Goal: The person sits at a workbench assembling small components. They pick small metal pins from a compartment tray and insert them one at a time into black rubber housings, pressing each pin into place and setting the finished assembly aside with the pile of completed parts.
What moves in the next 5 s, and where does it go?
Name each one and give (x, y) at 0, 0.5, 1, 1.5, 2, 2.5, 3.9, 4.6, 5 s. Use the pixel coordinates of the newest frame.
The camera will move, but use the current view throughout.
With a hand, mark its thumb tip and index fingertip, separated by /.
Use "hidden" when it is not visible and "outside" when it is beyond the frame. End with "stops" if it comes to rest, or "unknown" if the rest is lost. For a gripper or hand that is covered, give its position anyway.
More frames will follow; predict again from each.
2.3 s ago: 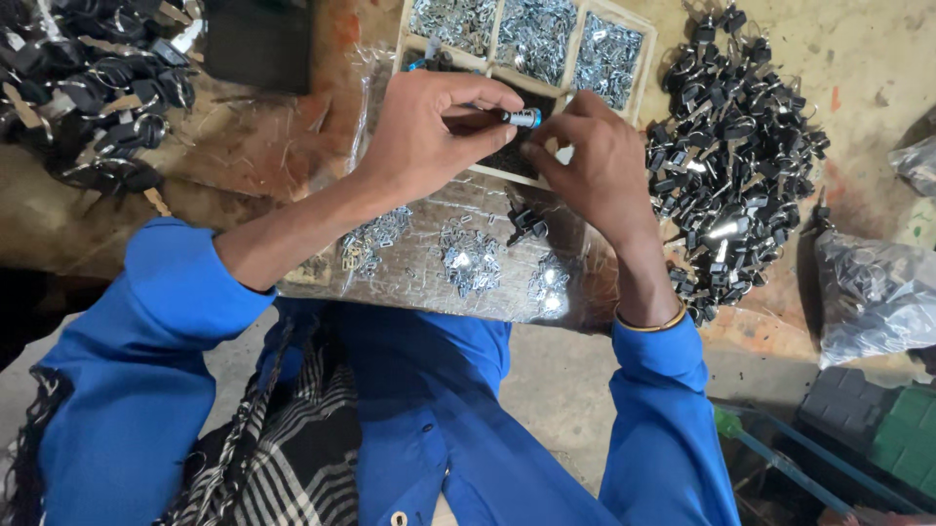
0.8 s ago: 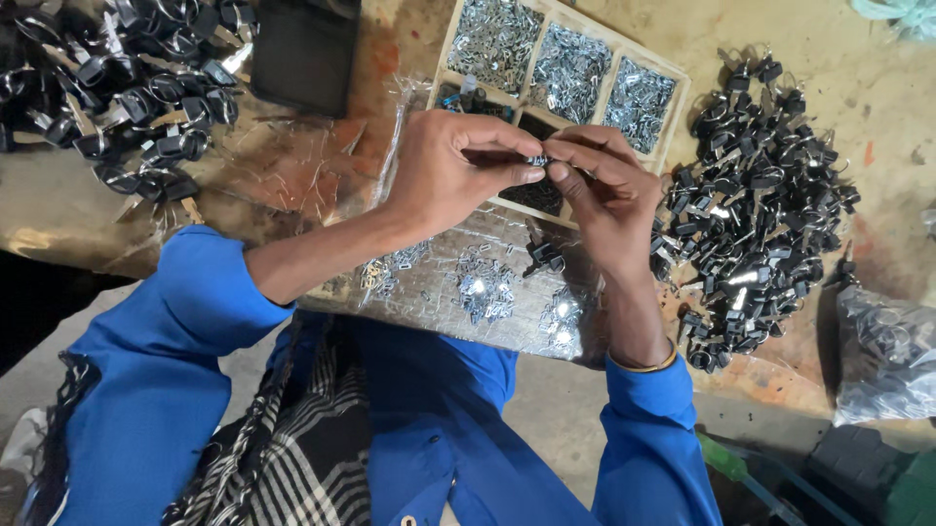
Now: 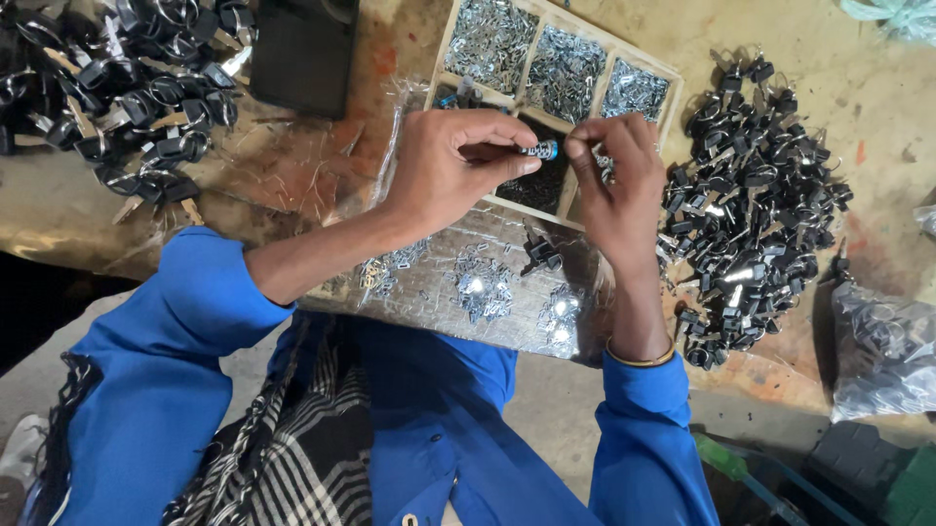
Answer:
blue-capped metal lock cylinder: (541, 150) (530, 155) (537, 150) (532, 155) (524, 162) (532, 168) (526, 166) (537, 160) (534, 159)
left hand: (532, 162)/(532, 140) (532, 167)/(528, 146) (528, 165)/(525, 144) (531, 167)/(523, 149) (529, 170)/(519, 153) (526, 175)/(526, 156) (523, 173)/(519, 159) (523, 171)/(517, 155) (523, 168)/(521, 151)
right hand: (571, 143)/(580, 139) (544, 156)/(546, 144) (540, 175)/(552, 165) (549, 150)/(546, 146) (535, 165)/(537, 148) (550, 164)/(540, 156) (537, 170)/(532, 151) (533, 181)/(539, 164) (558, 155)/(561, 147)

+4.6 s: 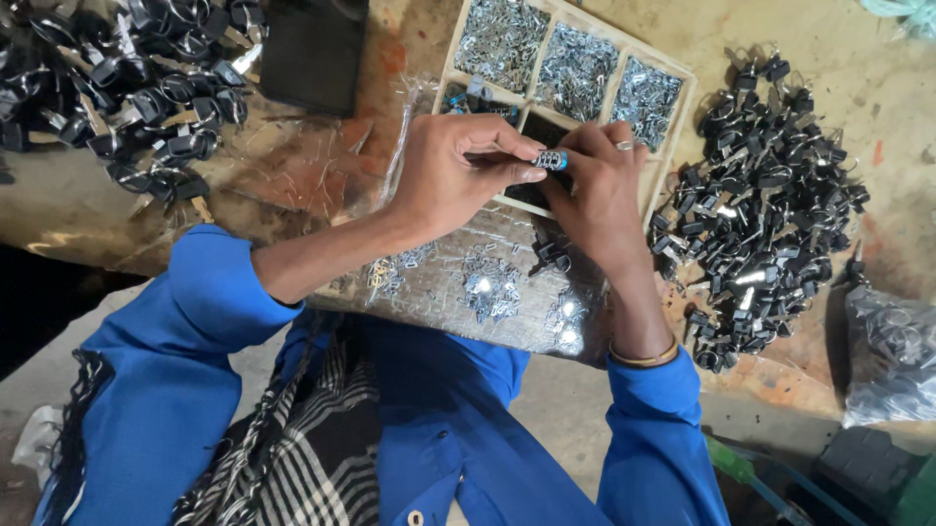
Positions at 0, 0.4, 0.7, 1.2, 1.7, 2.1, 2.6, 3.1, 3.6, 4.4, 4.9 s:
blue-capped metal lock cylinder: (550, 159) (548, 157) (547, 161) (542, 160) (546, 163) (547, 165) (486, 283) (444, 346) (448, 339) (448, 341) (453, 346)
left hand: (535, 169)/(531, 153) (536, 167)/(534, 149) (535, 172)/(531, 156) (534, 171)/(529, 155) (529, 175)/(525, 159) (533, 175)/(529, 158) (468, 291)/(463, 275) (433, 355)/(434, 338) (438, 354)/(436, 336) (433, 354)/(435, 344) (444, 357)/(439, 341)
right hand: (544, 180)/(551, 163) (571, 154)/(574, 146) (568, 157)/(566, 147) (561, 156)/(559, 151) (576, 170)/(574, 143) (554, 278)/(563, 260) (522, 350)/(545, 334) (501, 362)/(503, 354) (470, 353)/(475, 347) (457, 353)/(474, 338) (516, 348)/(536, 333)

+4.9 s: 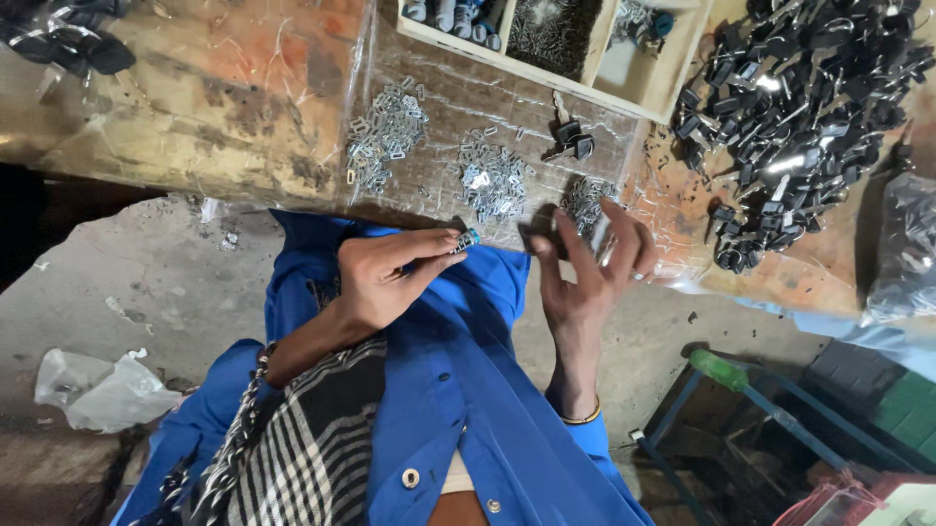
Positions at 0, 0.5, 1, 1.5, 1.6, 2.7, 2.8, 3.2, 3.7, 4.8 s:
blue-capped metal lock cylinder: (464, 241) (463, 238) (461, 232) (457, 232) (458, 232) (400, 209) (399, 208) (401, 211) (389, 209) (401, 215)
left hand: (454, 255)/(447, 236) (449, 253)/(444, 233) (449, 250)/(444, 230) (447, 250)/(441, 229) (445, 249)/(442, 229) (395, 226)/(380, 208) (395, 227)/(381, 207) (388, 229)/(381, 210) (376, 230)/(372, 216) (393, 235)/(382, 216)
right hand: (535, 244)/(559, 224) (517, 263)/(555, 223) (524, 272)/(530, 259) (470, 242)/(494, 230) (470, 241)/(493, 232) (441, 221)/(433, 207) (429, 222)/(437, 206) (415, 221)/(424, 183) (401, 229)/(408, 198) (436, 253)/(435, 244)

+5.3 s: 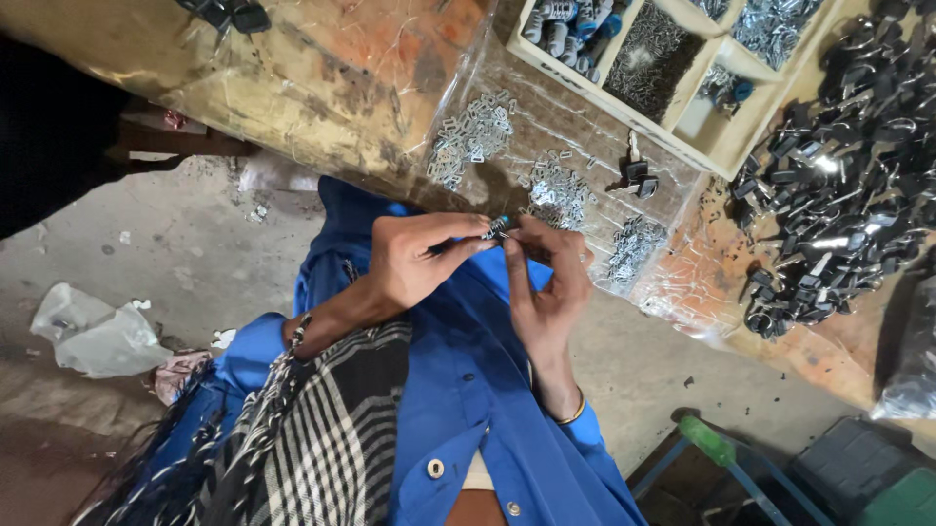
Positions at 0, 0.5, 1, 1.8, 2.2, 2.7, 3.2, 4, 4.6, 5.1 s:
blue-capped metal lock cylinder: (496, 228) (524, 249) (523, 248) (518, 237) (518, 236) (476, 217) (506, 236) (510, 236) (507, 281) (502, 272)
left hand: (483, 244)/(481, 222) (499, 266)/(512, 252) (511, 262)/(507, 242) (498, 253)/(502, 231) (494, 252)/(500, 233) (467, 232)/(461, 214) (495, 250)/(491, 229) (486, 250)/(493, 237) (497, 288)/(499, 272) (491, 268)/(443, 251)
right hand: (510, 244)/(527, 224) (525, 265)/(552, 257) (560, 285)/(592, 262) (522, 255)/(542, 238) (520, 253)/(552, 238) (499, 245)/(527, 205) (549, 246)/(563, 240) (504, 253)/(532, 236) (502, 300)/(514, 272) (559, 259)/(562, 236)

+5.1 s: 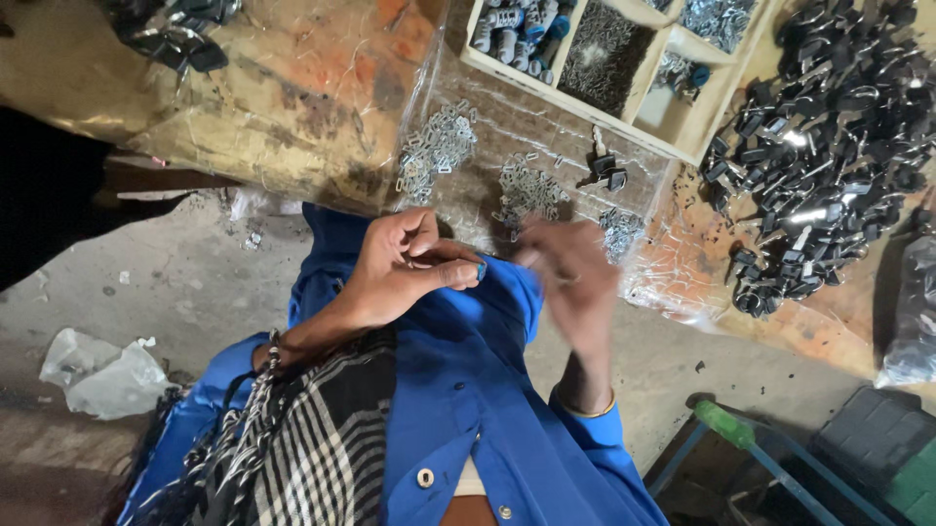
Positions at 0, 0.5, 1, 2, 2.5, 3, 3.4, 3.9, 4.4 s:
bunch of black-headed keys: (605, 169) (605, 169) (638, 175) (506, 266) hidden hidden hidden hidden hidden
blue-capped metal lock cylinder: hidden hidden hidden hidden hidden hidden hidden outside (612, 27)
bunch of black-headed keys: hidden hidden hidden hidden hidden (785, 206) (783, 252) (664, 180) (668, 176)
left hand: (464, 268)/(415, 256) (468, 255)/(416, 247) (468, 254)/(415, 249) (470, 260)/(416, 249) (480, 338)/(465, 306) (487, 166)/(472, 146) outside (504, 14)/outside (607, 46)/(638, 13)
right hand: (529, 252)/(529, 229) (638, 194)/(655, 161) (633, 195)/(653, 165) (500, 279)/(502, 268) (755, 170)/(791, 138) (756, 199)/(781, 190) (793, 205)/(776, 214) (637, 180)/(653, 164) (636, 101)/(649, 83)

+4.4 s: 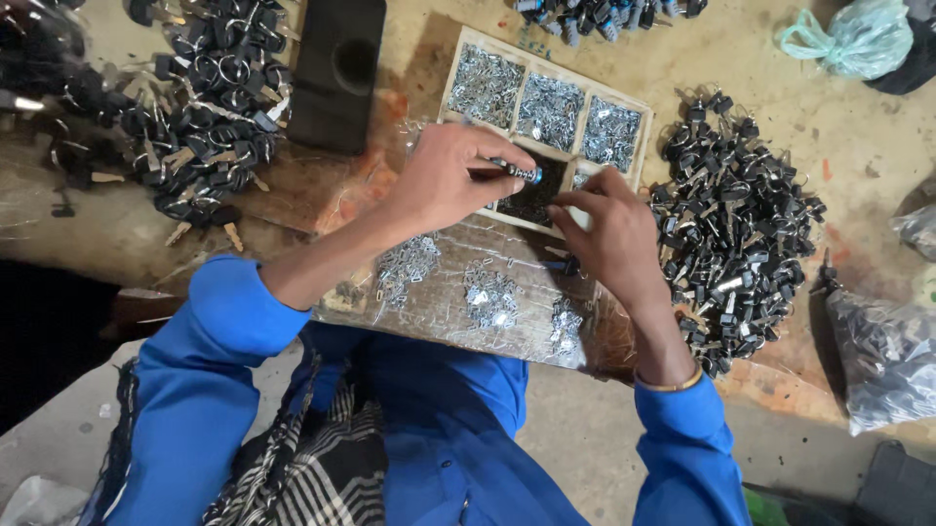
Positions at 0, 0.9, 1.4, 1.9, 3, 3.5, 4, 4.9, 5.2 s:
blue-capped metal lock cylinder: (521, 171) (531, 183) (530, 183) (535, 182) (535, 185) (531, 190) (537, 178) (526, 186) (531, 189)
left hand: (520, 183)/(536, 162) (525, 196)/(529, 170) (523, 199)/(526, 174) (526, 199)/(527, 174) (530, 200)/(531, 178) (530, 205)/(529, 184) (524, 187)/(534, 162) (522, 194)/(525, 175) (520, 194)/(522, 178)
right hand: (554, 212)/(560, 199) (560, 181)/(568, 176) (551, 187)/(556, 179) (557, 183)/(568, 174) (553, 180)/(548, 178) (539, 187)/(539, 180) (539, 200)/(553, 190) (538, 182)/(539, 172) (544, 185)/(567, 152)

